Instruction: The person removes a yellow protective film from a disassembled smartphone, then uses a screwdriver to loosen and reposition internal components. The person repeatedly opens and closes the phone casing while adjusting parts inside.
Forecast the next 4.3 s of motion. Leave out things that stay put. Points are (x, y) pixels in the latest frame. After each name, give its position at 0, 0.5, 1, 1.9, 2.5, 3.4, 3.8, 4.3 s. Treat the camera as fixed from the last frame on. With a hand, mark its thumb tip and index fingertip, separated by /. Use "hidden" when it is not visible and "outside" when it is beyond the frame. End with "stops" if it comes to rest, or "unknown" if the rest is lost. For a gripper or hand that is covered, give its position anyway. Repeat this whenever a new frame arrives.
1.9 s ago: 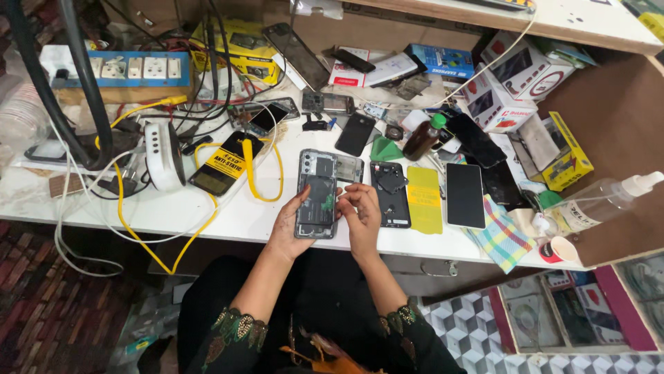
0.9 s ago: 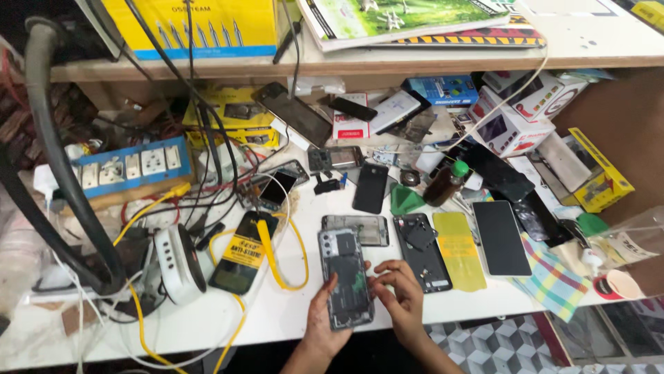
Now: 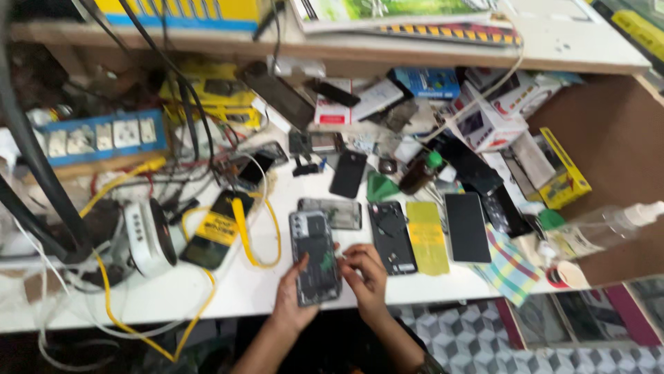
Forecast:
gray smartphone with back cover removed: (314, 258) (307, 253) (302, 253) (311, 256) (340, 249) (328, 247) (327, 239) (333, 237)
green and black precision screwdriver: hidden hidden (342, 262) (354, 226) (374, 220) (379, 268) (389, 260) (398, 256)
left hand: (304, 253)/(327, 244) (296, 252)/(319, 240) (291, 252)/(312, 236) (304, 256)/(323, 240) (342, 241)/(342, 228) (325, 241)/(331, 229) (325, 249)/(321, 226) (310, 263)/(321, 222)
right hand: (345, 269)/(344, 269) (339, 277)/(338, 275) (421, 240)/(410, 246) (354, 239)/(358, 214) (375, 225)/(407, 196) (355, 269)/(366, 270) (362, 261)/(383, 259) (372, 255)/(392, 254)

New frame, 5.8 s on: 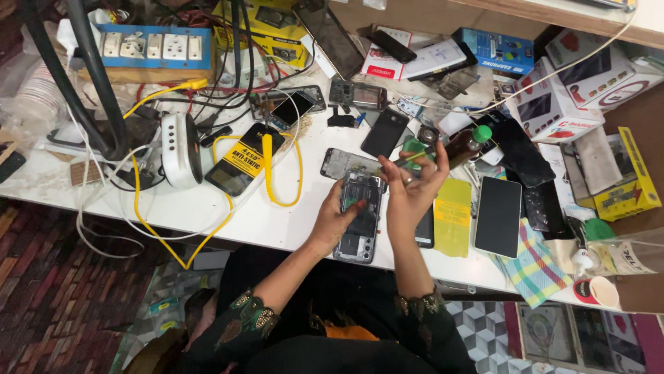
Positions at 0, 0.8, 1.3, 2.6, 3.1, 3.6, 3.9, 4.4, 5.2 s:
green and black precision screwdriver: (398, 162) (381, 162) (373, 165) (362, 159) stops
right hand: (388, 165)/(439, 143) (371, 169)/(410, 148) (367, 172)/(395, 153) (366, 165)/(383, 140) (367, 163)/(388, 137) stops

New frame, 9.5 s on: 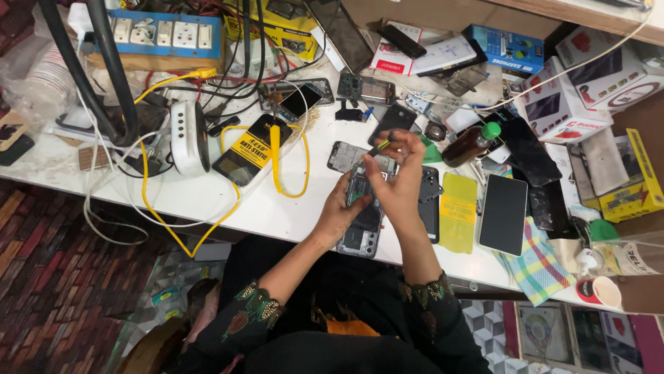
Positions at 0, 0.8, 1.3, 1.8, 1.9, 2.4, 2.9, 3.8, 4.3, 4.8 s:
gray smartphone with back cover removed: (362, 211) (362, 210) (358, 208) (346, 149) (346, 150) (347, 157) (344, 160) (340, 192) stops
green and black precision screwdriver: (373, 152) (373, 151) (420, 159) (397, 186) (397, 184) (397, 182) (401, 184) (403, 147) (391, 150) (402, 168)
left hand: (369, 197)/(359, 167) (368, 196)/(362, 169) (362, 194)/(356, 172) (351, 163)/(374, 127) (357, 157)/(385, 127) (367, 173)/(393, 154) (348, 148)/(335, 114) (343, 178)/(344, 164) stops
right hand: (372, 157)/(399, 135) (375, 157)/(399, 134) (415, 163)/(459, 145) (400, 169)/(388, 163) (400, 167)/(386, 161) (402, 165)/(394, 159) (398, 176)/(390, 157) (396, 153)/(393, 146) (386, 159)/(385, 152) (401, 184)/(398, 174)

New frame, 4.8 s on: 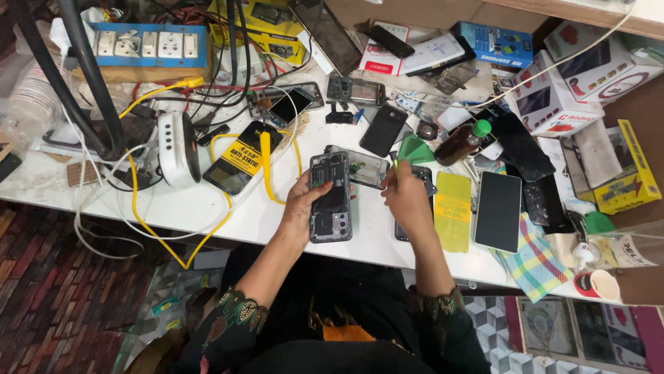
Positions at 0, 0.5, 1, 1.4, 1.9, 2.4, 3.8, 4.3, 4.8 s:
gray smartphone with back cover removed: (331, 197) (332, 198) (339, 210) (340, 211) (340, 212) (339, 212) (334, 207) stops
green and black precision screwdriver: (395, 171) (390, 177) (392, 181) (391, 154) (386, 156) (385, 155) (367, 155) stops
left hand: (332, 184)/(332, 168) (335, 186)/(333, 168) (346, 196)/(343, 180) (348, 198)/(345, 179) (349, 200)/(347, 180) (349, 199)/(346, 179) (343, 194)/(342, 171) (347, 198)/(342, 179) (347, 201)/(342, 179)
right hand: (394, 187)/(391, 177) (387, 183)/(387, 178) (396, 181)/(405, 148) (377, 155)/(434, 133) (373, 157)/(423, 137) (371, 159)/(419, 138) (355, 159)/(392, 139) (354, 160)/(386, 142) (354, 158)/(386, 142)

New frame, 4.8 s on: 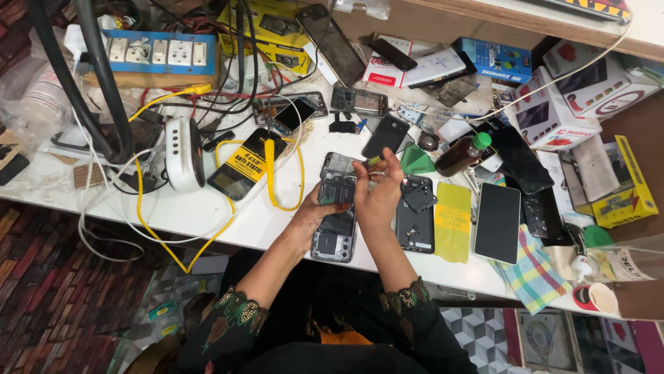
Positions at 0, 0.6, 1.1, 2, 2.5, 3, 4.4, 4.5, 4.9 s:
gray smartphone with back cover removed: (335, 216) (335, 216) (335, 215) (333, 218) (333, 217) (331, 201) (342, 191) stops
green and black precision screwdriver: (365, 164) (361, 164) (362, 162) (358, 161) (365, 167) (386, 181) (386, 199) stops
left hand: (348, 208)/(343, 186) (349, 208)/(343, 185) (348, 209)/(344, 185) (348, 208)/(346, 184) (347, 208)/(345, 183) (349, 194)/(351, 161) (345, 210)/(358, 164) stops
right hand: (356, 166)/(387, 151) (355, 168)/(385, 150) (363, 167)/(387, 146) (360, 166)/(377, 143) (368, 170)/(392, 155) (396, 195)/(396, 177) (383, 203)/(377, 199) (380, 205)/(380, 194) (378, 203)/(388, 195)

